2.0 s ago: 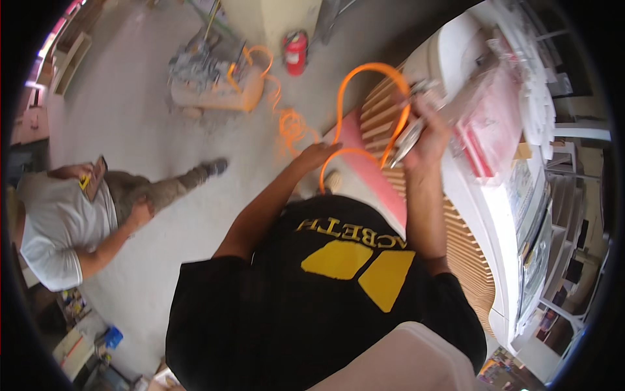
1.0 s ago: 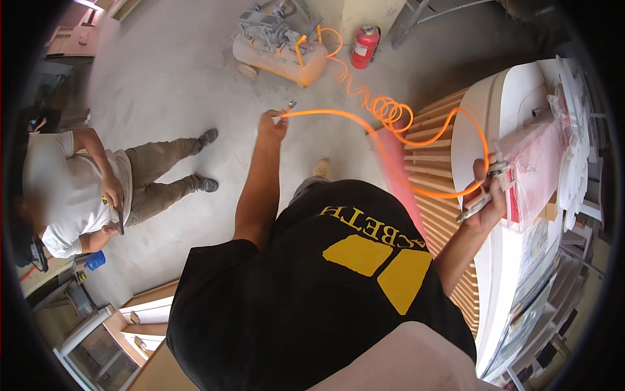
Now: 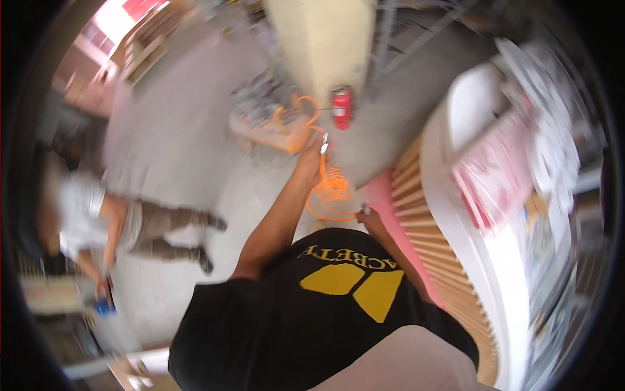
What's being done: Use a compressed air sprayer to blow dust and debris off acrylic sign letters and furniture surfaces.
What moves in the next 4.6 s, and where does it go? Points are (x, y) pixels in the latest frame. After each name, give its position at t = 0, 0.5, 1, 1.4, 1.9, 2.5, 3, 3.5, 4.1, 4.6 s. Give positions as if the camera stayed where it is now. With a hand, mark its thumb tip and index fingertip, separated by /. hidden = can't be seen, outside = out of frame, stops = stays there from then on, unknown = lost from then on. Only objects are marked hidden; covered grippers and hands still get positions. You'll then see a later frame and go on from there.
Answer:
metal air blow gun: (365, 211) (409, 183) (436, 131) (427, 128) (422, 126) (416, 129) (361, 182) (362, 177) (356, 183) (367, 147)
orange coiled air hose: (332, 186) (343, 192) (376, 183) (371, 182) (366, 188) (341, 139) (336, 138) (343, 138) (344, 140) (362, 123)
left hand: (322, 135)/(328, 135) (354, 132)/(362, 135) (383, 147)/(391, 152) (385, 146)/(393, 151) (404, 145)/(409, 154) (378, 155)/(382, 156) (293, 124)/(289, 118) (287, 128)/(286, 127) (285, 119)/(283, 121) (338, 145)/(339, 151)
right hand: (357, 213)/(359, 212) (398, 183)/(404, 175) (465, 107)/(454, 91) (443, 101)/(433, 88) (446, 99)/(433, 86) (411, 113)/(410, 105) (354, 178)/(355, 184) (355, 173)/(354, 177) (353, 176)/(351, 182) (357, 144)/(362, 143)

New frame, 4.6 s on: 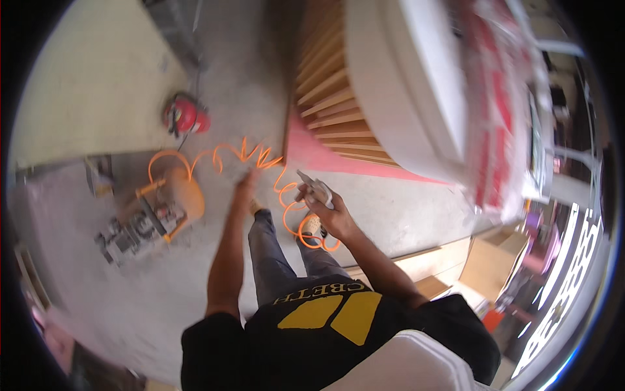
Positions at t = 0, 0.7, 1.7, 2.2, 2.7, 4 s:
metal air blow gun: (321, 195) (493, 259) (518, 48) hidden hidden hidden
orange coiled air hose: (273, 164) (434, 269) (305, 252) (327, 182) (314, 182) (419, 193)
left hand: (249, 183)/(251, 181) (407, 259)/(418, 232) (255, 221)/(246, 221) (256, 184)/(253, 183) (236, 198)/(234, 199) (271, 111)/(266, 113)
right hand: (309, 207)/(306, 192) (502, 251)/(498, 241) (527, 38)/(506, 34) unknown

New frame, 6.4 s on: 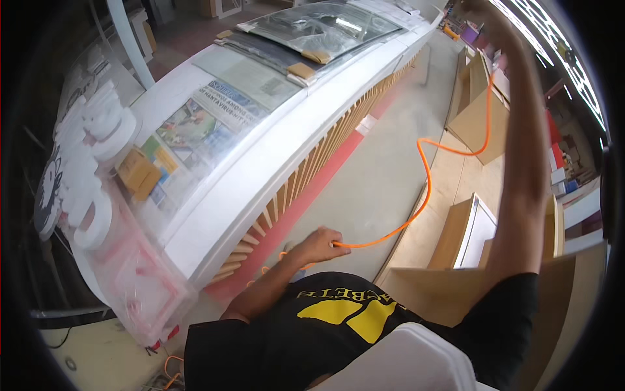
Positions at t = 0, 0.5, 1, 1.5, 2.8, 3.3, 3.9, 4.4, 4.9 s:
metal air blow gun: hidden (451, 41) (428, 41) (445, 22) (429, 27) (408, 41) (396, 39) (303, 34) (292, 55)
orange coiled air hose: (366, 244) (376, 161) (427, 126) (439, 89) (423, 72) (394, 119) (387, 129) (376, 140) (373, 128)
left hand: (350, 257)/(340, 251) (358, 171)/(345, 175) (417, 135)/(414, 134) (427, 101)/(425, 102) (433, 68)/(428, 68) (397, 82)/(392, 82) (273, 95)/(255, 108) (261, 111)/(252, 118) (257, 115)/(250, 115)
right hand: (452, 17)/(442, 9) (439, 27)/(438, 34) (421, 35)/(420, 42) (439, 11)/(435, 16) (423, 18)/(420, 26) (401, 29)/(398, 37) (387, 30)/(384, 38) (288, 34)/(300, 41) (277, 52)/(276, 63)

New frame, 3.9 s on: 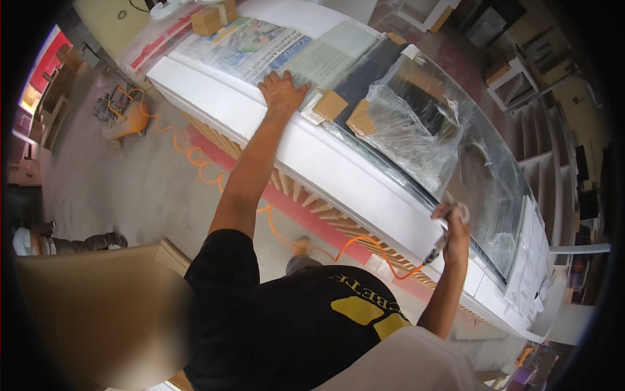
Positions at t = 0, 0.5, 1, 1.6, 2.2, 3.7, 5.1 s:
metal air blow gun: (448, 227) (382, 76) (317, 62) (370, 106) (376, 135) (457, 349) (527, 329)
orange coiled air hose: (269, 217) (260, 207) (258, 193) (264, 204) (275, 208) (391, 323) (478, 326)
left hand: (306, 85)/(284, 73) (283, 80)/(275, 75) (268, 74)/(268, 68) (294, 84)/(277, 72) (274, 73)/(266, 73) (429, 214)/(424, 192) (503, 274)/(506, 256)
right hand: (457, 206)/(445, 206) (363, 54)/(371, 77) (296, 39)/(296, 51) (354, 73)/(349, 86) (364, 104)/(358, 118) (473, 346)/(468, 339) (537, 325)/(530, 323)

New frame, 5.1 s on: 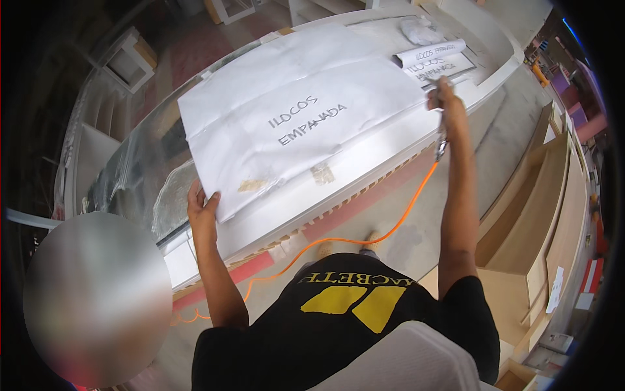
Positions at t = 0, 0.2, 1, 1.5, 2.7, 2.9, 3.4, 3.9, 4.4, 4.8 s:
metal air blow gun: (441, 108) (490, 103) (497, 128) (464, 134) (440, 86) (455, 72) (385, 110) (513, 88) (504, 95) (509, 85)
orange coiled air hose: (308, 246) (332, 228) (445, 206) (401, 234) (354, 205) (352, 205) (361, 196) (463, 178) (495, 140) (481, 138)
large white paper-covered panel: (293, 112) (293, 112) (293, 112) (262, 98) (294, 99) stops
left hand: (217, 194)/(199, 180) (217, 194)/(201, 186) (362, 131)/(354, 105) (370, 73)/(354, 61) (283, 118)/(255, 114) (228, 134)/(202, 140) (288, 98)/(265, 88) (394, 49)/(372, 23) (435, 54)/(428, 30) (434, 54)/(428, 40)
right hand: (445, 80)/(431, 95) (492, 80)/(482, 87) (505, 111)/(492, 114) (468, 115)/(452, 124) (432, 62)/(423, 77) (447, 46)/(439, 60) (360, 93)/(364, 118) (520, 72)/(510, 74) (508, 81)/(498, 85) (515, 73)/(507, 75)

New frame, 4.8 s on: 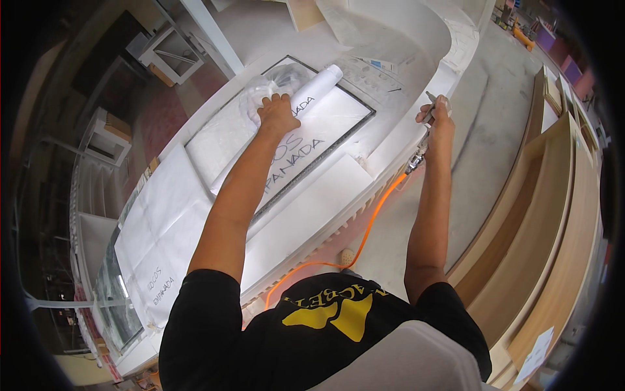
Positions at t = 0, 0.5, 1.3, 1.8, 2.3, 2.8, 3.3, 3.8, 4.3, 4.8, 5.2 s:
metal air blow gun: (429, 127) (347, 168) (493, 29) outside outside outside (309, 4) (304, 18) (311, 16) outside (299, 63)
orange coiled air hose: (342, 266) (355, 272) (383, 237) (355, 211) (343, 217) (340, 213) (344, 216) (335, 227) (330, 234) (342, 228) (333, 231)
labeled white paper roll: (281, 122) (270, 123) (271, 134) (272, 135) (273, 139) (277, 137) (272, 138) (271, 142) (274, 139) (275, 140) (270, 144)
right hand: (439, 97)/(425, 105) (332, 143)/(332, 160) (489, 4)/(485, 13) outside outside outside outside (286, 1)/(289, 15) outside/(301, 4) outside (274, 52)/(283, 59)

